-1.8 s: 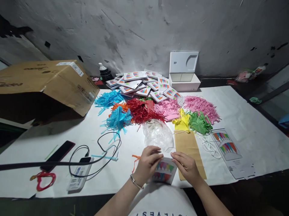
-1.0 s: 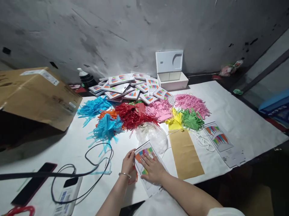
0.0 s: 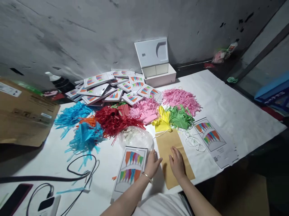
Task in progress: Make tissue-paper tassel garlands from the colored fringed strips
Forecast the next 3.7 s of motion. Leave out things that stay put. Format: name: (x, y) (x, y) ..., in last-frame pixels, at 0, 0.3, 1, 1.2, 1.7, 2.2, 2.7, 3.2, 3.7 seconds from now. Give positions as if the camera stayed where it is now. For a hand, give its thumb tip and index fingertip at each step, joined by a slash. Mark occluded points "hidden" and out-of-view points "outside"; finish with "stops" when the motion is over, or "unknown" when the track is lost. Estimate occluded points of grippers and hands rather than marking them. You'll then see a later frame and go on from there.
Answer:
flat printed garland package: (130, 173) (130, 173) (130, 173) (130, 173) (130, 173) (130, 173) (134, 174) (119, 193) (116, 206)
left hand: (160, 156)/(157, 149) (164, 150)/(158, 146) (168, 149)/(169, 147) (167, 147)/(168, 146) (165, 144)/(168, 147) (165, 143)/(167, 145) (131, 148)/(126, 143) (112, 180)/(112, 174) (108, 191)/(112, 187)
right hand: (170, 155)/(170, 148) (171, 155)/(171, 148) (170, 147)/(168, 144) (169, 146)/(167, 144) (169, 146)/(167, 149) (171, 149)/(171, 149) unknown

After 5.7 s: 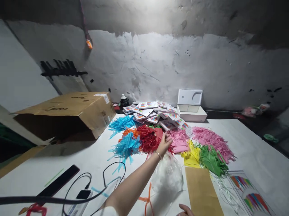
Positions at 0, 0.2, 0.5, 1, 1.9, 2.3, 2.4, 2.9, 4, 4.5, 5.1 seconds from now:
stack of green fringed tissue strips: (213, 160) (213, 160) (213, 160) (210, 156) (197, 163) (198, 167) (198, 169) (199, 166) (199, 169) (199, 172) (199, 175)
left hand: (172, 139)/(169, 134) (178, 187)/(177, 183) (173, 201)/(175, 194) unknown

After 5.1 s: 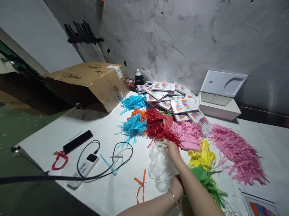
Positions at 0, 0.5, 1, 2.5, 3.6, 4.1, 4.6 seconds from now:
stack of green fringed tissue strips: (204, 185) (203, 182) (204, 182) (206, 183) (201, 199) (207, 192) (215, 149)
single green fringed tissue sheet: hidden hidden hidden hidden hidden (225, 193) outside
left hand: (191, 176)/(188, 178) (204, 181)/(203, 187) (204, 182)/(205, 188) (207, 184)/(207, 188) (198, 186)/(207, 184) (197, 186)/(201, 187) (219, 145)/(216, 144)
right hand: (166, 147)/(165, 144) (209, 189)/(208, 183) (211, 191)/(210, 182) (210, 188)/(204, 185) (211, 186)/(207, 184) (249, 207)/(243, 201) outside

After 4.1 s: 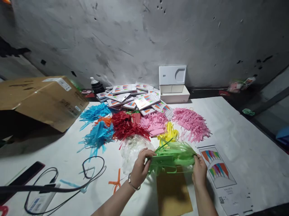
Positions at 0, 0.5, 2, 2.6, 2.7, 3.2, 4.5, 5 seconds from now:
stack of green fringed tissue strips: (165, 160) (167, 127) (183, 133) stops
single green fringed tissue sheet: (182, 155) (216, 178) (136, 201) (142, 201) (149, 197) (143, 191) (137, 191) (136, 189)
left hand: (151, 158)/(154, 157) (165, 122)/(164, 122) (135, 179)/(138, 192) outside outside/(151, 215) (114, 201)/(120, 192) (130, 211)/(136, 196) (130, 198)/(134, 197)
right hand: (194, 156)/(193, 154) (234, 184)/(234, 185) (156, 200)/(143, 193) (161, 197)/(152, 187) (172, 194)/(162, 183) (151, 205)/(145, 197) (163, 194)/(166, 183) (143, 197)/(142, 200)

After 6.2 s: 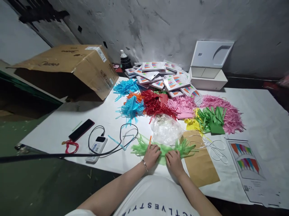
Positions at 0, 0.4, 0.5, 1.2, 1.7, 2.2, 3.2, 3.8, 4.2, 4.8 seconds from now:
left hand: (160, 154)/(163, 153) (158, 155)/(160, 155) (158, 156)/(160, 156) (156, 149)/(155, 151) (159, 153)/(160, 150) (158, 154)/(157, 156) (161, 154)/(161, 156) (160, 155)/(160, 158) (160, 154)/(160, 157) (162, 161)/(163, 161)
right hand: (166, 156)/(164, 155) (169, 157)/(166, 158) (169, 157)/(167, 158) (169, 149)/(170, 151) (165, 154)/(165, 155) (169, 157)/(167, 158) (164, 155)/(164, 156) (170, 158)/(169, 160) (171, 157)/(169, 159) (167, 156)/(165, 158)

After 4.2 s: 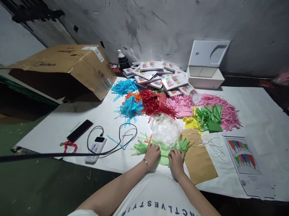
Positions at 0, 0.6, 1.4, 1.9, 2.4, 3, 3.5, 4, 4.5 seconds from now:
single green fringed tissue sheet: (164, 150) (163, 148) (169, 152) (168, 158) (166, 157) (165, 157) (164, 154) (169, 157) (169, 158)
left hand: (159, 153)/(160, 155) (162, 160)/(162, 159) (171, 153)/(172, 153) (173, 155)/(170, 158) (172, 150)/(170, 151) (170, 149)/(169, 149) (166, 140)/(166, 141) unknown
right hand: (171, 155)/(168, 157) (167, 154)/(165, 156) (175, 154)/(171, 152) (175, 154)/(170, 151) (172, 151)/(169, 149) (171, 152)/(170, 144) (170, 148)/(167, 150) (173, 134)/(170, 137) (175, 138)/(173, 140)

